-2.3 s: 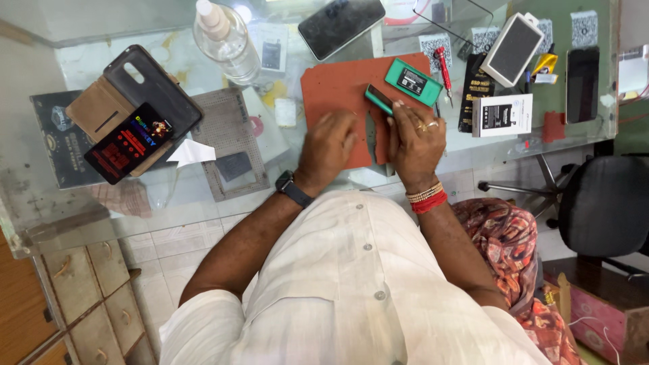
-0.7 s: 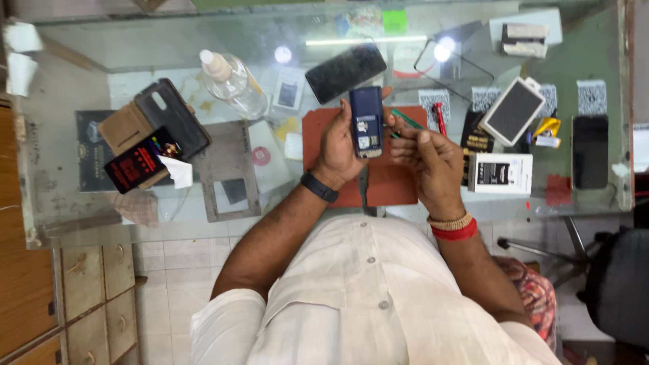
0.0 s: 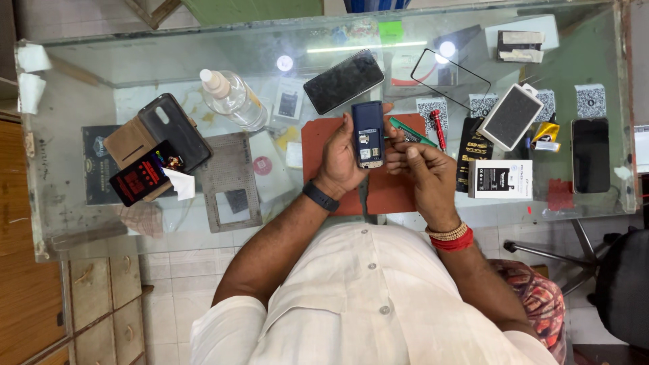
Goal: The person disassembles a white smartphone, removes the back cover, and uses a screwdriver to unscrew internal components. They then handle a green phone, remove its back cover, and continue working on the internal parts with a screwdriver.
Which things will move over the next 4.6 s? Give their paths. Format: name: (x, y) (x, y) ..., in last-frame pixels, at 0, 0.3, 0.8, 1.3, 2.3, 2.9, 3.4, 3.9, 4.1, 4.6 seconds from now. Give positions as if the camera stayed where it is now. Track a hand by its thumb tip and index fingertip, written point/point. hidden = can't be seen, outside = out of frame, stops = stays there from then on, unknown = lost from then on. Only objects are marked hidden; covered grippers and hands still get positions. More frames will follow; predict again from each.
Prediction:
green and dark blue keypad phone body: (369, 134) (369, 136) (368, 136) (387, 146) (363, 147) (359, 160) (363, 162) (366, 167) (367, 168) (358, 162)
left hand: (342, 106)/(392, 99) (345, 109)/(392, 101) (345, 109)/(390, 100) (394, 157)/(395, 133) (351, 139)/(353, 114) (361, 160)/(355, 121) (365, 163)/(360, 129) (371, 170)/(366, 138) (371, 172)/(368, 140) (357, 165)/(354, 128)
right hand: (411, 149)/(397, 147) (405, 152)/(392, 149) (403, 154)/(394, 149) (397, 162)/(401, 138) (380, 168)/(388, 146) (382, 184)/(376, 168) (386, 186)/(381, 170) (388, 192)/(381, 174) (388, 192)/(381, 175) (381, 179)/(383, 159)

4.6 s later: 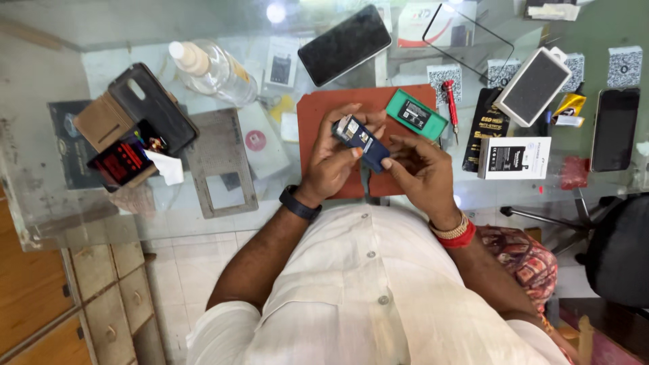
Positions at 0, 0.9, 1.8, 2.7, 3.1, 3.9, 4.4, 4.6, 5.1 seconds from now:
left hand: (361, 148)/(358, 105) (354, 149)/(340, 104) (363, 159)/(348, 110) (369, 162)/(322, 95) (370, 163)/(325, 93) (362, 147)/(345, 98) (351, 133)/(342, 100) (349, 128)/(343, 103) (342, 122)/(349, 111)
right hand: (386, 162)/(390, 139) (383, 164)/(375, 151) (380, 168)/(370, 150) (372, 165)/(367, 148) (373, 164)/(367, 147) (377, 168)/(369, 149) (378, 171)/(371, 152) (378, 170)/(372, 154) (384, 174)/(379, 157)

